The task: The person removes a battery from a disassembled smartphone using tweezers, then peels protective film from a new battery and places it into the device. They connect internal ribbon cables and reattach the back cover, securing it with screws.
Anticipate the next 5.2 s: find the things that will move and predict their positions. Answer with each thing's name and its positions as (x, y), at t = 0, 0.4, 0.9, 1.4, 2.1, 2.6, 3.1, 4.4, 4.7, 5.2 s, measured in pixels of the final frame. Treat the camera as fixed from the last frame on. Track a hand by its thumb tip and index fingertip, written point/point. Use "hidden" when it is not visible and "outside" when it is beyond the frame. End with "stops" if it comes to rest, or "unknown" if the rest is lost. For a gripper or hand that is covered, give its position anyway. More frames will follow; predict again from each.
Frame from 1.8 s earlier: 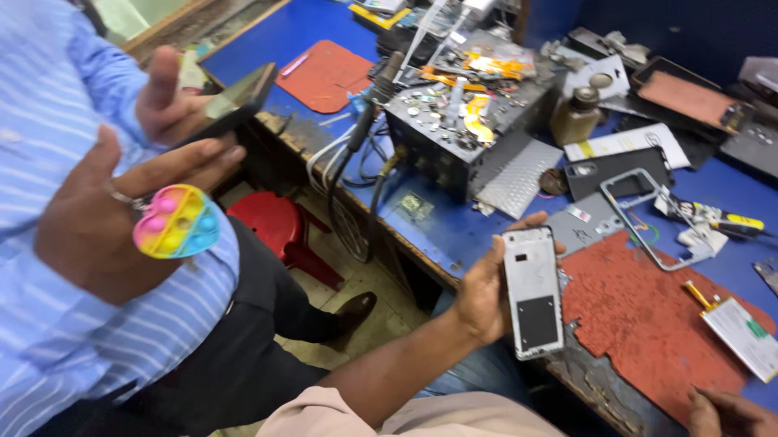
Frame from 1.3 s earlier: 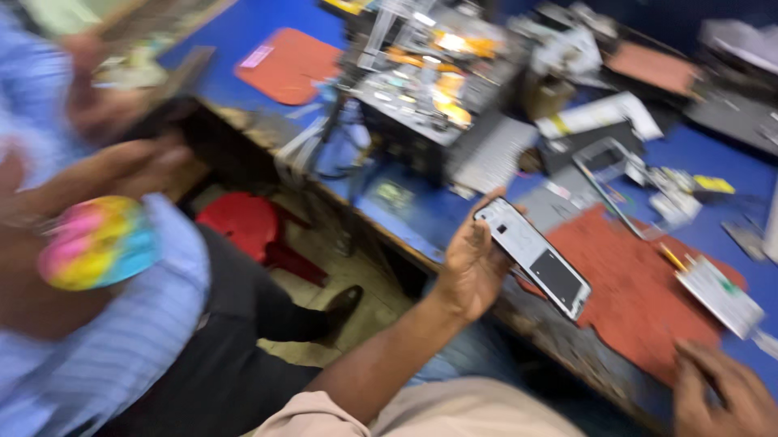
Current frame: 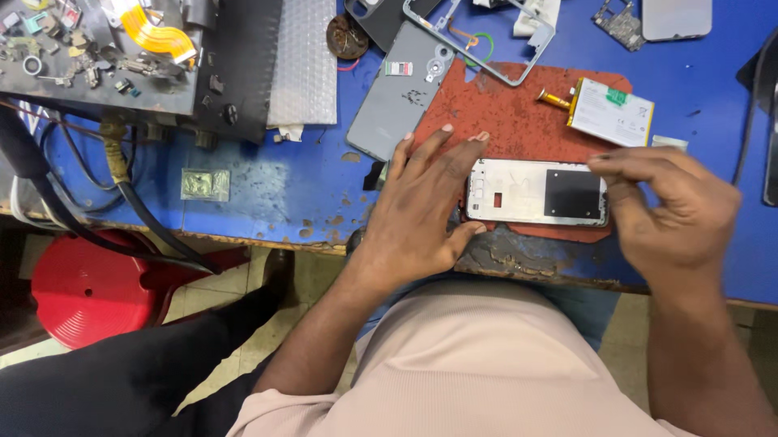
silver phone chassis with black patch: (537, 193) (535, 189) (535, 184) (535, 182) (533, 183) (529, 186) (530, 190) (523, 177) stops
small metal scraper blade: hidden (486, 165) (474, 161) (469, 158) hidden hidden hidden hidden hidden hidden
left hand: (480, 231)/(479, 140) (474, 227)/(464, 133) (475, 221)/(462, 126) (471, 221)/(463, 124) (470, 219)/(463, 122) (470, 222)/(464, 132) (468, 225)/(468, 138) (515, 258)/(493, 210) (512, 254)/(498, 199) (511, 250)/(496, 200)
right hand: (587, 179)/(599, 156) (504, 168)/(501, 157) (486, 166)/(488, 156) (480, 172)/(483, 160) (481, 191)/(482, 178) (479, 201)/(478, 189) (481, 225)/(473, 207) (530, 120)/(534, 106) (524, 120)/(525, 106) (519, 119)/(523, 110)

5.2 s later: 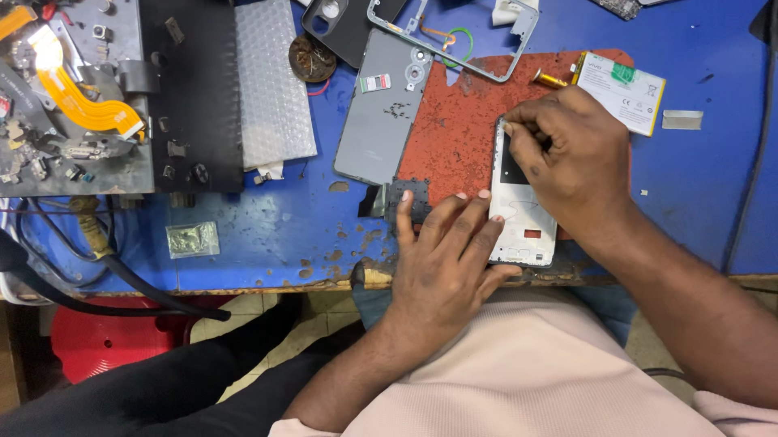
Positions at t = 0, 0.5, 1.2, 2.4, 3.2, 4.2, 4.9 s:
silver phone chassis with black patch: (525, 192) (523, 191) (529, 196) (516, 197) (520, 200) (533, 203) (544, 201)
small metal scraper blade: hidden hidden (501, 196) hidden (554, 194) hidden (481, 201)
left hand: (518, 275)/(495, 221) (517, 274)/(496, 222) (520, 280)/(491, 202) (498, 278)/(478, 201) (518, 284)/(486, 213) (475, 236)/(461, 156) (459, 232)/(458, 152)
right hand: (512, 128)/(516, 119) (513, 145)/(515, 135) (510, 197)/(511, 184) (495, 269)/(493, 254) (561, 200)/(561, 189) (511, 203)/(509, 191) (491, 205)/(494, 196)

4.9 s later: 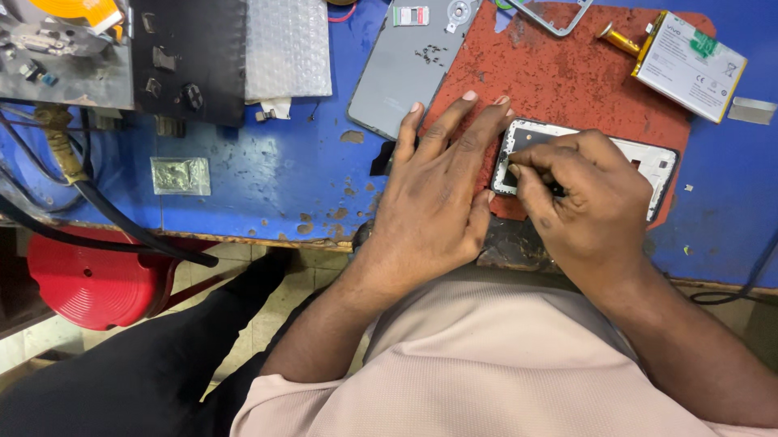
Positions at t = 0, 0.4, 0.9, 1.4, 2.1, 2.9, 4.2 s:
silver phone chassis with black patch: (586, 169) (584, 171) (585, 172) (584, 175) (581, 176) (584, 189) (587, 187)
small metal scraper blade: (509, 164) (504, 174) (503, 178) (501, 186) hidden hidden hidden
left hand: (480, 196)/(497, 101) (479, 197)/(496, 102) (482, 196)/(497, 102) (482, 198)/(500, 109) (475, 206)/(499, 108) (523, 239)/(514, 172) (509, 235)/(520, 203)
right hand: (520, 169)/(525, 159) (520, 175)/(521, 163) (517, 180)/(521, 168) (513, 188)/(517, 176) (512, 208)/(506, 185) (551, 160)/(555, 150) (518, 170)/(521, 156)

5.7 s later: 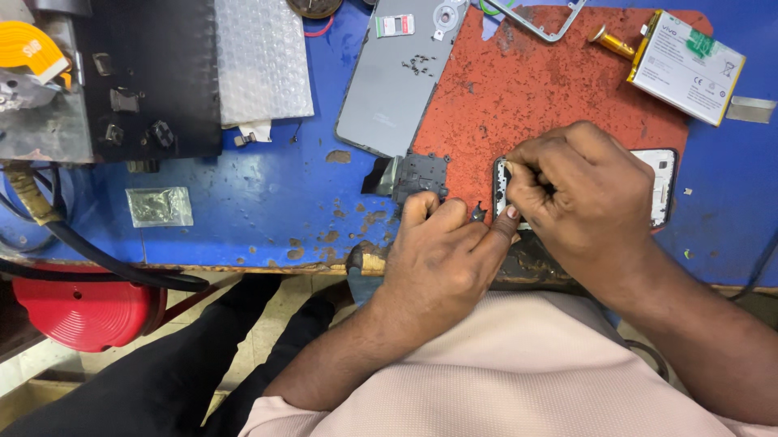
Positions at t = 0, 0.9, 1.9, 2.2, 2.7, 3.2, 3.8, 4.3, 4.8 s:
silver phone chassis with black patch: (583, 191) (542, 205) (527, 185) (526, 184) (523, 187) (519, 185) (514, 186) (511, 185) (514, 179)
small metal scraper blade: (504, 166) hidden hidden hidden hidden hidden (543, 277) (532, 306) (532, 296)
left hand: (498, 243)/(514, 211) (521, 263)/(481, 160) (559, 83)/(547, 84) (554, 83)/(544, 83) (553, 84)/(542, 85) (548, 81)/(532, 84) (542, 78)/(525, 92) (534, 77)/(532, 67) (540, 78)/(523, 86)
right hand: (513, 165)/(520, 157) (716, 161)/(735, 158) (568, 108)/(577, 93) (565, 109)/(575, 93) (557, 125)/(563, 102) (544, 182)/(548, 161) (533, 251)/(531, 233) (526, 278)/(526, 262) (523, 261)/(517, 256)

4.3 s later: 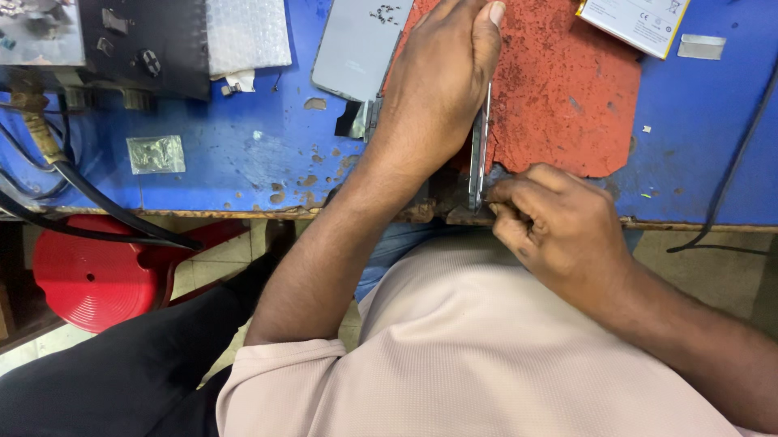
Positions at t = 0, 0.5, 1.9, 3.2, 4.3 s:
silver phone chassis with black patch: (483, 121) (484, 114) (450, 43) (430, 61) (382, 47)
small metal scraper blade: (486, 200) (490, 200) (567, 120) stops
left hand: (493, 6)/(497, 5) (499, 7)/(489, 23) (354, 7)/outside outside outside

